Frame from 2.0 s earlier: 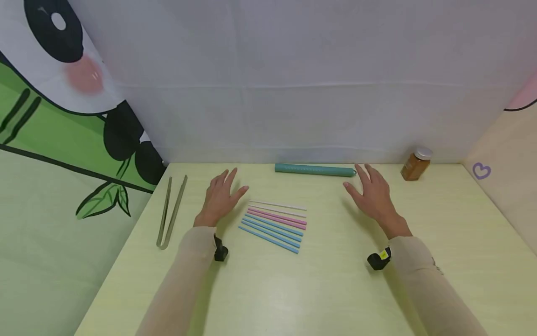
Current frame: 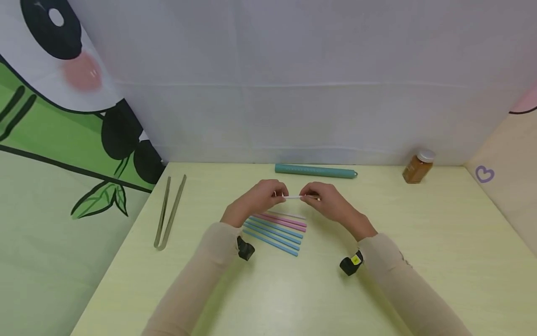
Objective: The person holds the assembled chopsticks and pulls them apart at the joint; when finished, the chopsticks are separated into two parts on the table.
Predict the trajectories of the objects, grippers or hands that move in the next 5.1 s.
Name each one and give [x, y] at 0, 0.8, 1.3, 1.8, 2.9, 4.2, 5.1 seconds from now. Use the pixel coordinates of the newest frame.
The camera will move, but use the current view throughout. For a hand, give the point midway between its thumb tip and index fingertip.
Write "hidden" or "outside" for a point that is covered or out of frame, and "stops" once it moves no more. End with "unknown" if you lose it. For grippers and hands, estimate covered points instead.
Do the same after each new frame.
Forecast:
thin white chopstick half: [277, 197] [281, 193] [283, 191] hidden [320, 187] [329, 191] [327, 190]
thin white chopstick half: [305, 197] [309, 195] [311, 193] [375, 188] [368, 191] [361, 190] [362, 192]
right hand: [293, 198] [295, 196] [298, 194] [358, 187] [355, 189] [349, 190] [350, 186]

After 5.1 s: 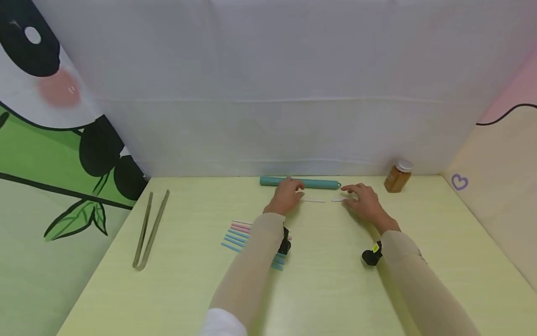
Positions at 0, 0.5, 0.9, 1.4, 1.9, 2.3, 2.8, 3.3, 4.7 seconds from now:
thin white chopstick half: [243, 222] [243, 222] [243, 222] [249, 228] [250, 220] [255, 217] [260, 219] [262, 217] [262, 213]
thin white chopstick half: [277, 229] [277, 229] [277, 229] [279, 230] [284, 220] [290, 215] [294, 216] [296, 214] [299, 211]
left hand: [296, 192] [260, 193] [239, 206] [238, 220] [239, 214] [258, 214] [268, 215] [269, 214] [271, 208]
right hand: [334, 195] [316, 197] [289, 214] [281, 229] [282, 220] [276, 216] [277, 217] [280, 216] [285, 212]

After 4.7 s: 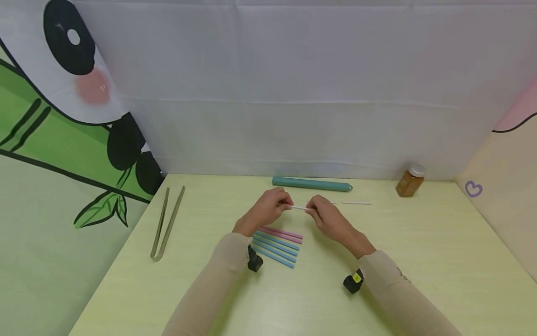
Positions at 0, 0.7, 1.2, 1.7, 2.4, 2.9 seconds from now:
thin white chopstick half: [284, 205] [285, 205] [227, 197] [270, 193] [320, 195] [328, 194]
thin white chopstick half: [312, 210] [315, 210] [376, 206] [381, 205] [364, 192] [363, 192]
left hand: [285, 206] [286, 206] [229, 197] [269, 194] [314, 195] [321, 192]
right hand: [299, 210] [302, 210] [364, 206] [368, 205] [354, 193] [352, 192]

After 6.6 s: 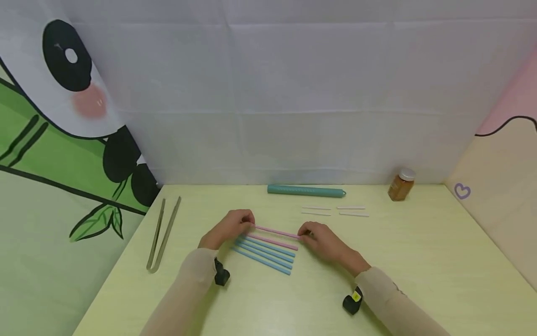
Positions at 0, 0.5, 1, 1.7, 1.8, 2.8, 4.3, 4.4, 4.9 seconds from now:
pink chopstick half: [261, 228] [269, 230] [274, 232] [278, 228] [271, 224] [279, 225] [311, 231] stops
pink chopstick half: [289, 234] [298, 234] [303, 234] [308, 232] [316, 229] [356, 233] stops
left hand: [247, 225] [262, 230] [277, 232] [277, 227] [269, 225] [277, 224] [306, 228] stops
right hand: [291, 236] [290, 234] [290, 234] [296, 230] [303, 228] [343, 231] stops

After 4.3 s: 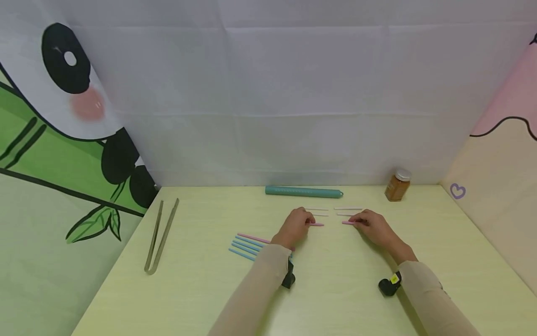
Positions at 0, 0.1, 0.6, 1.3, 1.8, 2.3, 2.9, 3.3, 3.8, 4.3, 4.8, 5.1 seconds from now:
pink chopstick half: [252, 238] [252, 238] [252, 238] [252, 238] [252, 238] [252, 238] [252, 238] [259, 246] [262, 244] [268, 243] [272, 241] [273, 238]
pink chopstick half: [282, 245] [282, 245] [282, 245] [282, 245] [282, 245] [282, 245] [282, 245] [284, 245] [287, 242] [296, 236] [300, 235] [303, 235]
left hand: [305, 222] [306, 222] [308, 221] [309, 220] [294, 213] [261, 219] [247, 233] [249, 236] [250, 234] [260, 231] [274, 234] [277, 233]
right hand: [344, 223] [344, 222] [342, 221] [342, 221] [337, 218] [315, 225] [289, 240] [287, 246] [288, 244] [286, 236] stops

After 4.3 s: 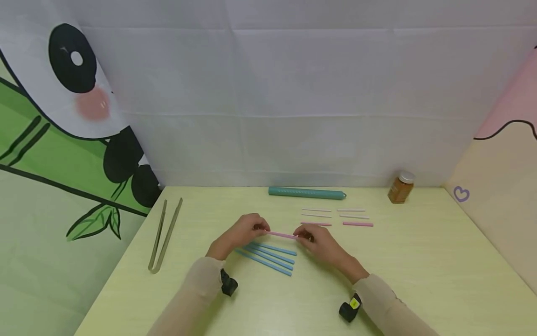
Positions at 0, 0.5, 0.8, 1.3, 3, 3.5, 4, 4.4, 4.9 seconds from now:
pink chopstick half: [270, 233] [275, 233] [277, 232] [272, 235] [291, 219] [232, 211] [268, 221] [302, 227] [314, 231]
pink chopstick half: [297, 237] [302, 236] [304, 236] [304, 238] [317, 227] [368, 219] [375, 228] [366, 234] [360, 233]
left hand: [261, 231] [275, 235] [278, 234] [277, 235] [288, 223] [233, 213] [269, 220] [298, 227] [309, 231]
right hand: [287, 237] [286, 236] [288, 236] [288, 237] [302, 226] [359, 221] [365, 229] [355, 232] [350, 232]

